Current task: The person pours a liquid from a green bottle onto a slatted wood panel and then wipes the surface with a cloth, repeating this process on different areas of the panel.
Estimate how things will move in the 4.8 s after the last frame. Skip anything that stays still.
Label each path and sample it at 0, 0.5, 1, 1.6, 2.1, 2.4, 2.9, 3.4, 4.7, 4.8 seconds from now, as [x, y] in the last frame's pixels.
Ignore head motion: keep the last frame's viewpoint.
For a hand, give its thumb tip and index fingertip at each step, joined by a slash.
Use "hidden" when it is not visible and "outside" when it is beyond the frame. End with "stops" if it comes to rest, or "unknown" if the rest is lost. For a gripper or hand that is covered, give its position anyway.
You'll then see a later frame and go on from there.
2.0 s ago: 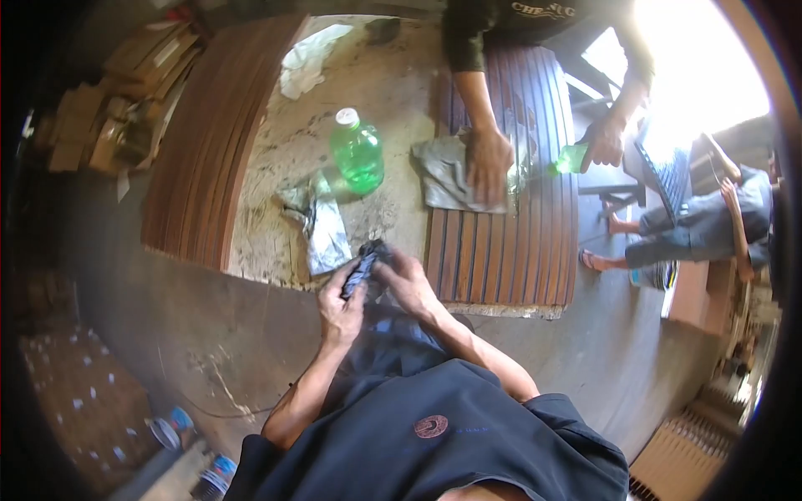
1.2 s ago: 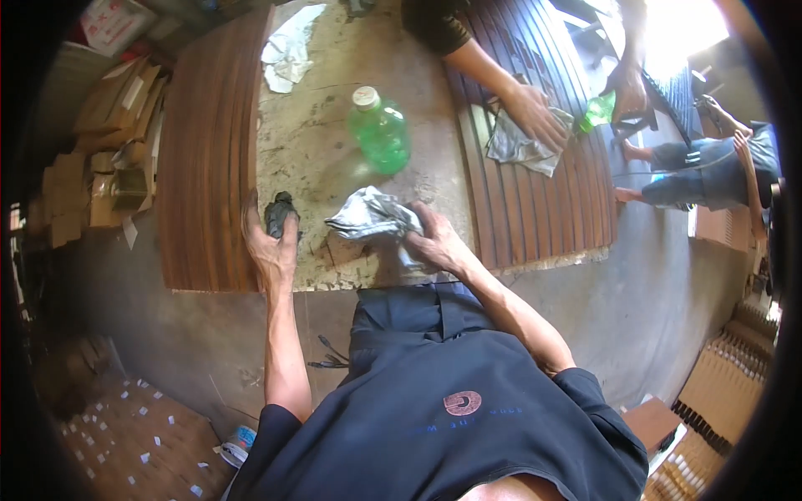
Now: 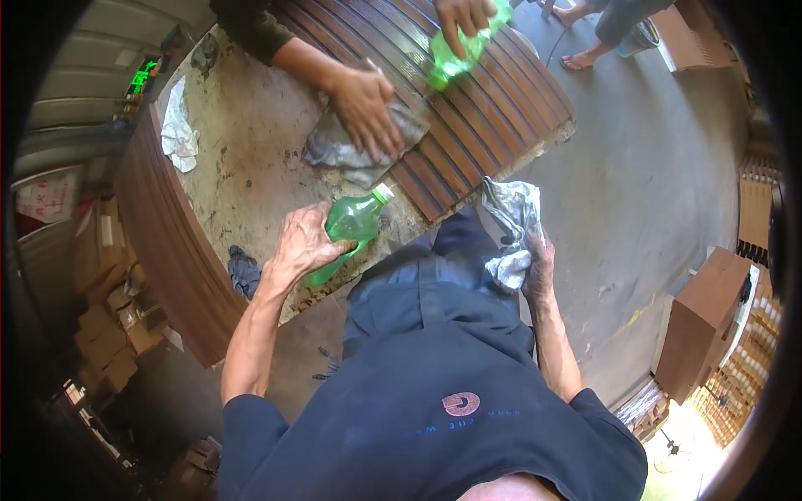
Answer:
green plastic bottle with white cap: [347, 230] [368, 236] [442, 226] [267, 209] [272, 205] stops
stained white wiping cloth: [513, 229] [512, 235] [527, 254] [539, 235] [426, 184] [433, 190] [429, 152] [375, 92] [434, 74] [464, 110]
left hand: [349, 243]/[336, 214] [363, 246]/[351, 218] [441, 247]/[429, 196] [277, 204]/[247, 200] [440, 217]/[410, 184] [436, 217]/[421, 197] [438, 189]/[422, 167] [390, 126]/[369, 103] [433, 108]/[425, 80] [452, 145]/[449, 115]
right hand: [531, 230]/[521, 219] [526, 236]/[518, 225] [539, 256]/[529, 243] [551, 238]/[544, 221] [439, 218]/[408, 208] [535, 140]/[536, 105] [542, 111]/[542, 78] [537, 108]/[541, 72] [540, 111]/[549, 81] [537, 112]/[546, 83]

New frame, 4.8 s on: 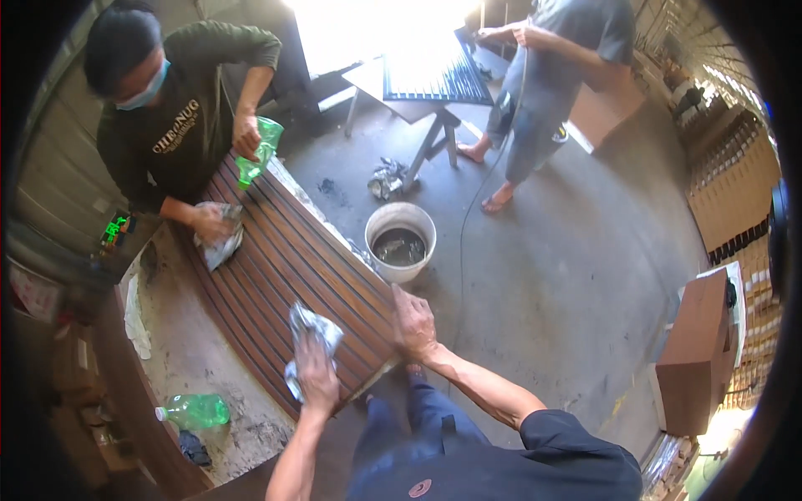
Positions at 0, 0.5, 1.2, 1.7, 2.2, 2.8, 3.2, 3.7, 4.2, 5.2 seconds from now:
green plastic bottle with white cap: [197, 411] [197, 411] [197, 411] [197, 411] [197, 411] [197, 411] [197, 411] [197, 411] [229, 411] [228, 356]
stained white wiping cloth: [313, 341] [367, 334] [319, 276] [337, 360] [293, 366] [234, 318] [304, 376] [356, 375] [347, 342] [342, 348]
left hand: [325, 358]/[317, 335] [376, 354]/[378, 329] [337, 284]/[327, 257] [359, 375]/[346, 353] [316, 373]/[290, 357] [258, 327]/[247, 317] [318, 385]/[305, 366] [256, 422]/[231, 418] [248, 411]/[241, 396] [232, 340]/[235, 351]
right hand: [397, 313]/[398, 285] [409, 303]/[408, 272] [405, 305]/[399, 275] [412, 297]/[405, 270] [422, 298]/[411, 273] [414, 299]/[402, 275] [417, 294]/[406, 271] [366, 373]/[354, 343] [353, 357]/[343, 332] [353, 364]/[338, 336]

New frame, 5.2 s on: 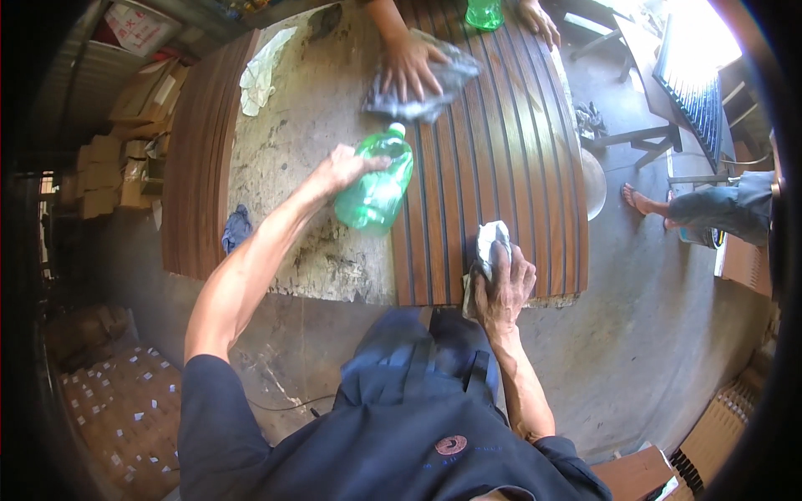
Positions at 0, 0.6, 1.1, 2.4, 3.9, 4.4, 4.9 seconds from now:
green plastic bottle with white cap: [375, 179] [370, 307] [289, 235] [278, 204] stops
stained white wiping cloth: [489, 254] [494, 258] [420, 263] [408, 262] [432, 259] [473, 278] [522, 250]
left hand: [388, 164]/[376, 176] [382, 298]/[364, 296] [305, 242]/[281, 216] [407, 294]/[403, 274] [408, 300]/[405, 277] [401, 298]/[397, 277] [398, 293]/[391, 268]
right hand: [482, 274]/[499, 243] [496, 269]/[503, 242] [432, 266]/[427, 237] [410, 251]/[407, 216] [433, 245]/[433, 209] [488, 258]/[487, 225] [537, 238]/[549, 213]

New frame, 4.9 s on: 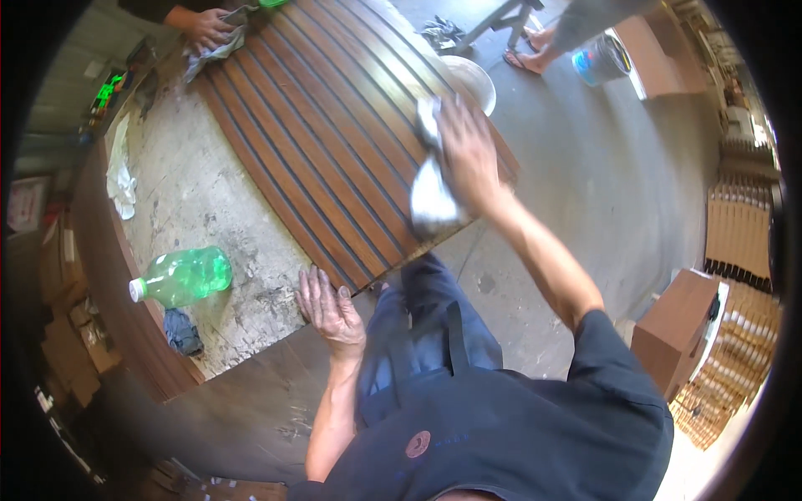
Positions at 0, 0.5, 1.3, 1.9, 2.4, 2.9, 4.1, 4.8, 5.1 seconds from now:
stained white wiping cloth: [434, 169] [429, 103] [421, 119] [424, 100] [361, 126] [357, 238] [406, 296] [325, 258] [340, 257]
left hand: [343, 286]/[322, 267] [344, 258]/[321, 231] [345, 276]/[325, 245] [341, 261]/[320, 231] [351, 253]/[323, 227] [366, 277]/[328, 260] [303, 217]/[284, 190] [296, 209]/[295, 185] [290, 214]/[289, 190]
right hand: [441, 148]/[436, 118] [443, 86]/[444, 60] [412, 89]/[399, 56] [428, 86]/[419, 54] [371, 116]/[355, 87] [350, 206]/[316, 190] [416, 285]/[398, 268] [325, 254]/[321, 239] [340, 251]/[330, 236]

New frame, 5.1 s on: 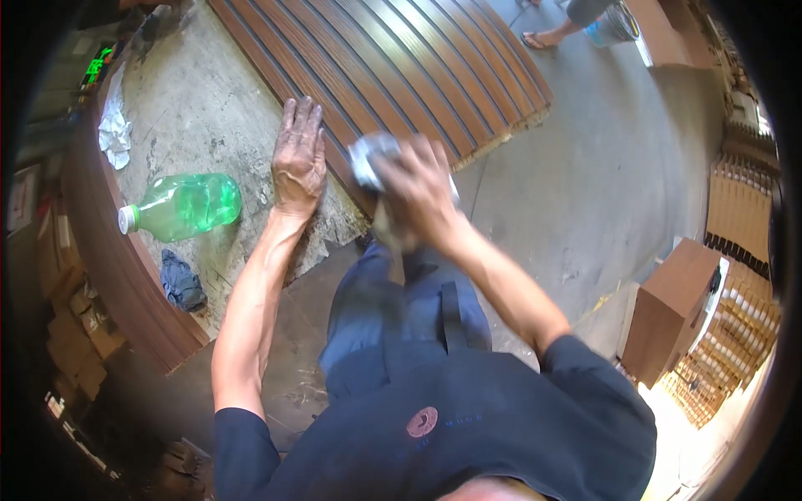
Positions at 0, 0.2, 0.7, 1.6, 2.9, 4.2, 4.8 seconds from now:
green plastic bottle with white cap: [184, 207] [184, 207] [184, 207] [218, 186] [309, 136] [194, 219] [195, 207]
stained white wiping cloth: [382, 179] [379, 198] [456, 131] [528, 142] [458, 225] [381, 152] [316, 42]
left hand: [320, 135]/[321, 107] [307, 142]/[309, 115] [305, 144]/[310, 116] [250, 189]/[219, 164] [279, 150]/[263, 131] [250, 204]/[214, 198] [418, 194]/[383, 165]
right hand: [382, 173]/[372, 154] [386, 181]/[373, 162] [465, 112]/[463, 95] [547, 121]/[539, 118] [479, 196]/[472, 191] [367, 114]/[346, 82] [316, 52]/[301, 31]

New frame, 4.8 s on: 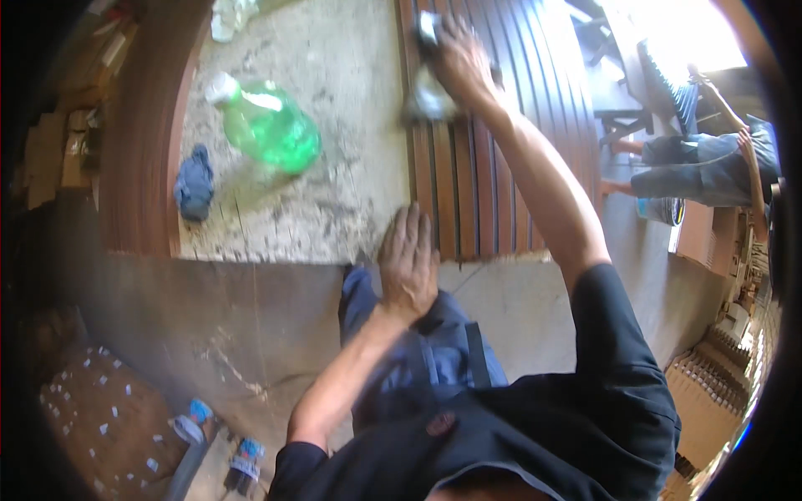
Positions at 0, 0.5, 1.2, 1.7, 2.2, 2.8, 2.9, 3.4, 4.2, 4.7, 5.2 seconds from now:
stained white wiping cloth: [432, 78] [443, 193] [522, 209] [460, 222] [422, 228] [431, 231] [370, 261] [546, 195] [546, 236] [493, 198] [422, 112]
left hand: [432, 253]/[422, 214] [408, 253]/[404, 214] [415, 205]/[429, 165] [403, 200]/[415, 160] [406, 197]/[422, 157] [410, 193]/[423, 155] [405, 190]/[422, 156] [410, 204]/[416, 165] [402, 216]/[410, 177] [398, 212]/[393, 174] [392, 202]/[382, 168]
right hand: [428, 86]/[428, 60] [449, 179]/[452, 144] [541, 213]/[561, 204] [502, 220]/[526, 203] [419, 235]/[439, 212] [415, 254]/[449, 233] [367, 281]/[386, 255] [573, 181]/[582, 164] [560, 221]/[570, 190] [480, 204]/[468, 166] [418, 122]/[401, 87]

